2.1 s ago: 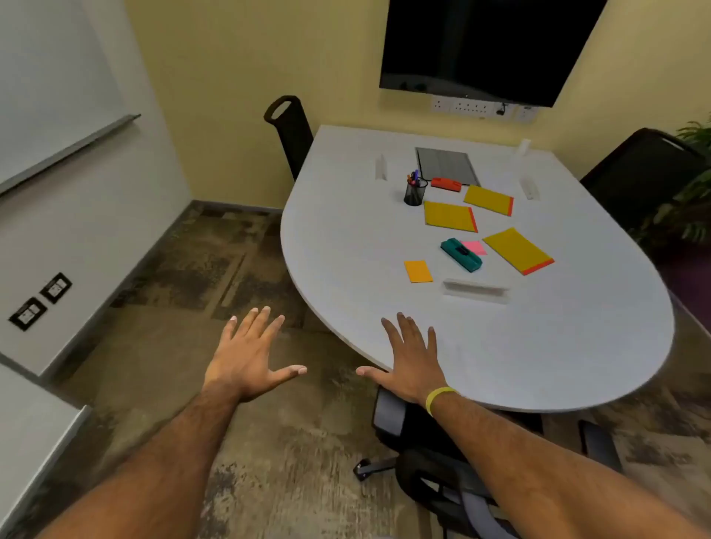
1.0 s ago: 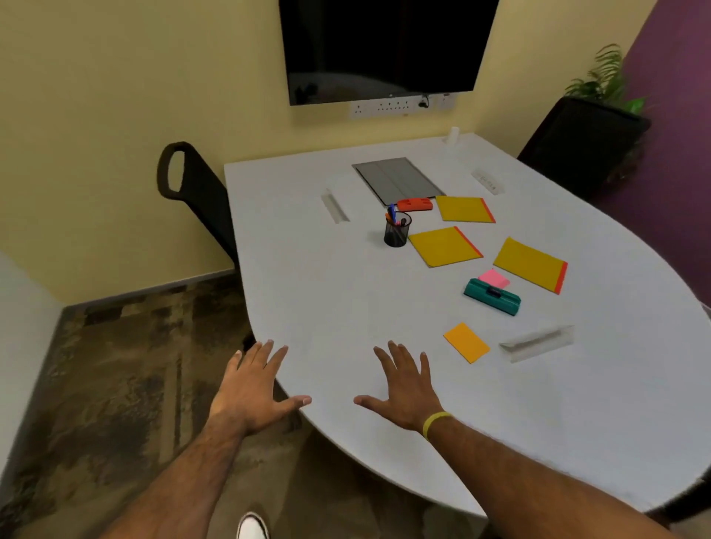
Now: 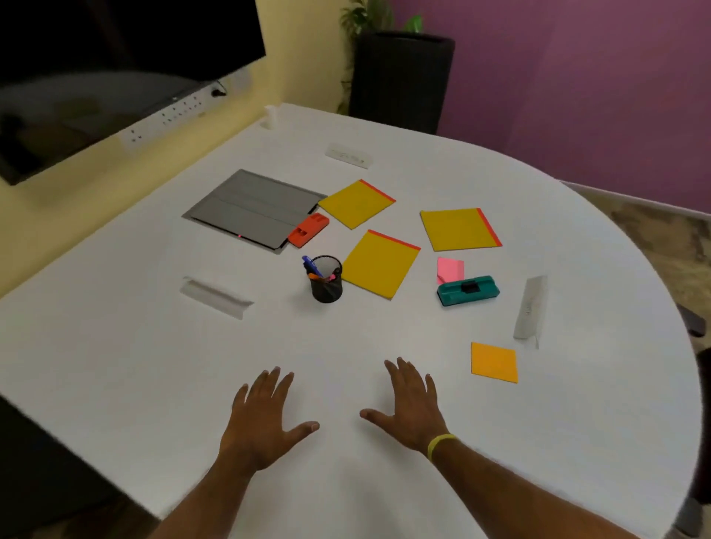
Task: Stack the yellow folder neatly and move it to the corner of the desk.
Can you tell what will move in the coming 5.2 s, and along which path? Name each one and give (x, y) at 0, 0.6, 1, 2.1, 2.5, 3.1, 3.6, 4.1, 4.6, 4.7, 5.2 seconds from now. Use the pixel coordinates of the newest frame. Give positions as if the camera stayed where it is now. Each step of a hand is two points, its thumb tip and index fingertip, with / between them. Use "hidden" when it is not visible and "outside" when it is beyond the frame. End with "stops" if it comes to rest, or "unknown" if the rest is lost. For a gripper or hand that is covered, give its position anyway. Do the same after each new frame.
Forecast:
yellow folder with red edge: (380, 263) (380, 263) (380, 263) (361, 220) (361, 229) (352, 222) (341, 217) (349, 253) (358, 278) stops
yellow folder with red edge: (460, 229) (460, 229) (460, 229) (460, 229) (457, 224) (453, 216) (389, 232) (380, 238) (391, 261) stops
left hand: (316, 415)/(290, 364) (322, 236)/(315, 212) (348, 243)/(344, 236) (342, 213)/(348, 208) (343, 220)/(350, 216) (335, 216)/(341, 211) (333, 211)/(338, 205) (354, 222)/(360, 217) (350, 214)/(330, 197) (350, 216)/(329, 196) unknown
right hand: (363, 403)/(390, 356) (375, 279)/(407, 266) (383, 270)/(408, 273) (429, 229)/(437, 237) unknown

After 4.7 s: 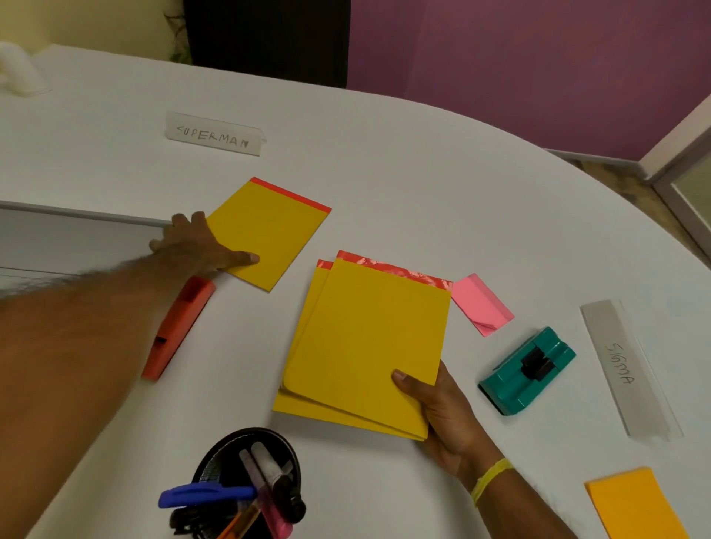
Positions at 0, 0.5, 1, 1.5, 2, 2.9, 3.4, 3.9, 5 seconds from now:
yellow folder with red edge: (369, 342) (371, 340) (372, 341) (390, 354) outside hidden hidden hidden hidden
yellow folder with red edge: (268, 232) (267, 225) (265, 216) hidden hidden hidden hidden hidden hidden
right hand: (397, 375)/(398, 340) (395, 375)/(398, 341) (393, 374)/(399, 342) (414, 381)/(420, 345) outside/(629, 393) outside outside outside unknown

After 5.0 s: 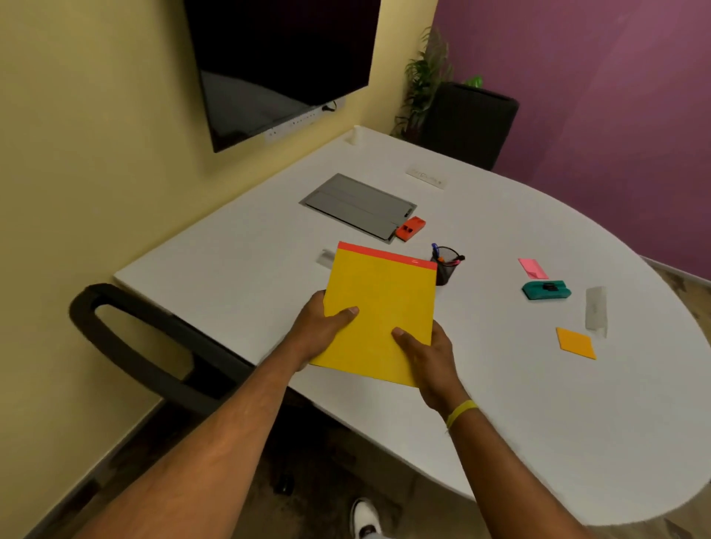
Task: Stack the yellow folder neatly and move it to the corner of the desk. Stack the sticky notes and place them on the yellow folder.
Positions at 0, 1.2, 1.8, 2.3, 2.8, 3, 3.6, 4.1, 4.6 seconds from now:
yellow folder with red edge: (378, 315) (286, 229) (289, 223) (299, 220) (293, 197) (290, 194) (285, 188) stops
left hand: (353, 305)/(342, 291) (243, 208)/(245, 196) (239, 206)/(237, 204) (250, 232)/(253, 216) (250, 230)/(253, 216) (249, 229)/(252, 215) (250, 230)/(252, 216) (249, 232)/(251, 216) (234, 236)/(246, 219)
right hand: (397, 331)/(407, 314) (265, 232)/(292, 226) (273, 221)/(292, 217) (289, 216)/(302, 213) (287, 196)/(296, 195) (284, 192)/(293, 194) (284, 190)/(299, 199) (266, 222)/(284, 216) (248, 252)/(280, 237)

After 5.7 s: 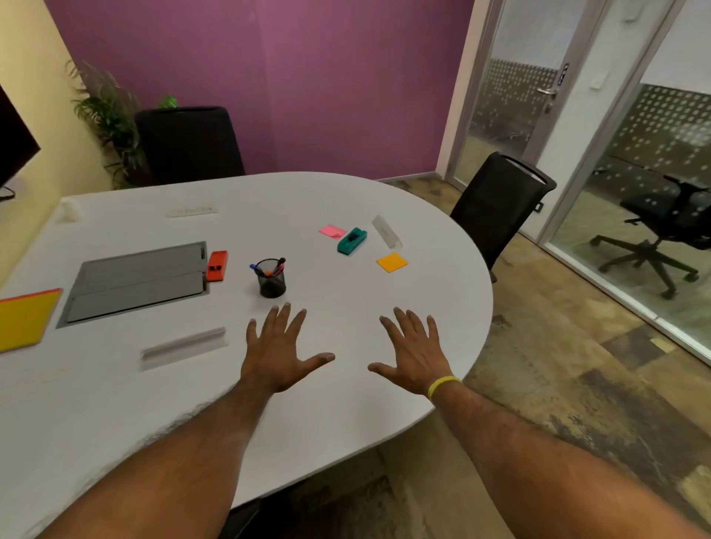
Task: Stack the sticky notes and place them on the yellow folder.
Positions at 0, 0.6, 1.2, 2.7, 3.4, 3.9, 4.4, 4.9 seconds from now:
orange sticky note pad: (392, 262) (392, 262) (392, 262) (316, 272) (309, 273) (329, 284) (346, 299) (337, 321)
pink sticky note pad: (332, 231) (332, 231) (332, 231) (329, 234) (320, 230) (321, 262) (332, 278) (321, 304)
left hand: (331, 349)/(302, 306) (350, 285)/(325, 263) (374, 264)/(344, 256) (317, 254)/(318, 251) (309, 255)/(309, 253) (321, 256)/(321, 256) (333, 269)/(328, 273) (327, 311)/(319, 317)
right hand: (370, 359)/(386, 313) (388, 298)/(399, 270) (396, 262)/(403, 251) (333, 220)/(333, 218) (326, 219)/(327, 222) (327, 244)/(328, 243) (340, 260)/(341, 262) (350, 291)/(349, 295)

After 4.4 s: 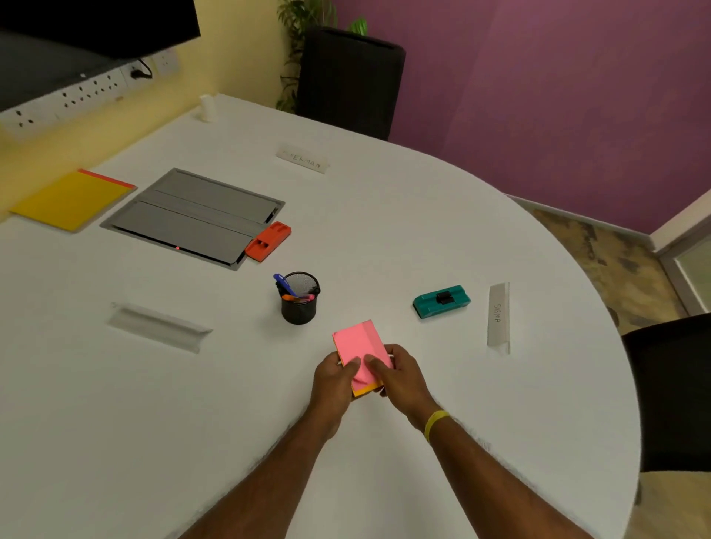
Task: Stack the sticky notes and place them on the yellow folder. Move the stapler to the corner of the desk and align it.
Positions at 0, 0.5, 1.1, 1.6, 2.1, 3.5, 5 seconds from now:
orange sticky note pad: (367, 389) (305, 458) (108, 522) (39, 455) (3, 374) (83, 217) (84, 214)
pink sticky note pad: (362, 352) (293, 422) (94, 482) (28, 418) outside (75, 203) (73, 203)
left hand: (353, 360)/(350, 354) (247, 472)/(243, 460) outside outside outside outside/(12, 271) outside
right hand: (369, 357)/(373, 355) (320, 450)/(315, 453) (93, 526)/(92, 532) (12, 451)/(11, 460) outside (71, 198)/(101, 198) outside/(101, 477)

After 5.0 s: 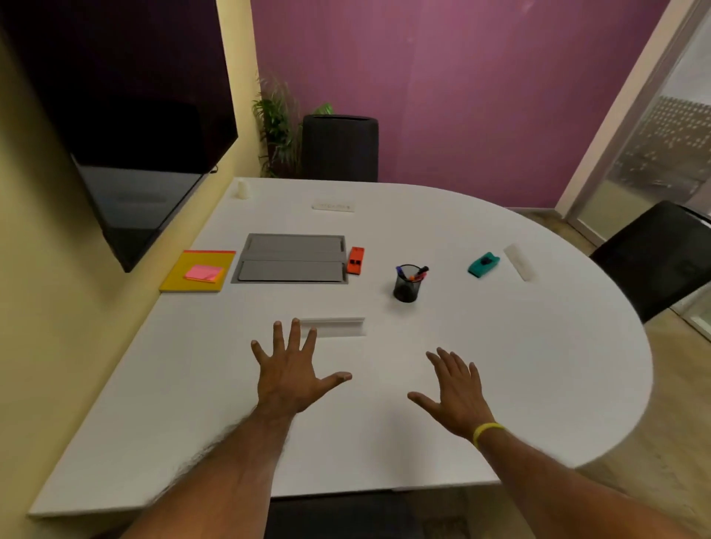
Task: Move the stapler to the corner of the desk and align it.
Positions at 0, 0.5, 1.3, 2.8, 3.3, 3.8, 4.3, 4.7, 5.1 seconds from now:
teal stapler: (483, 264) (483, 264) (483, 264) (478, 262) (402, 277) (337, 291) (317, 300) (311, 299) (316, 311)
red-orange stapler: (354, 260) (354, 260) (354, 260) (354, 260) (354, 260) (354, 260) (355, 254) (352, 258) (384, 285)
left hand: (353, 371)/(315, 326) (454, 353)/(407, 311) (485, 311)/(451, 287) (490, 270)/(465, 259) (414, 265)/(383, 270) (340, 278)/(323, 282) (316, 287)/(295, 290) (310, 288)/(301, 288) (325, 301)/(311, 304)
right hand: (415, 390)/(434, 351) (488, 378)/(501, 343) (496, 326)/(499, 305) (478, 274)/(487, 264) (428, 297)/(426, 278) (358, 265)/(363, 255) (348, 268)/(348, 257) (352, 268)/(350, 255) (386, 298)/(385, 280)

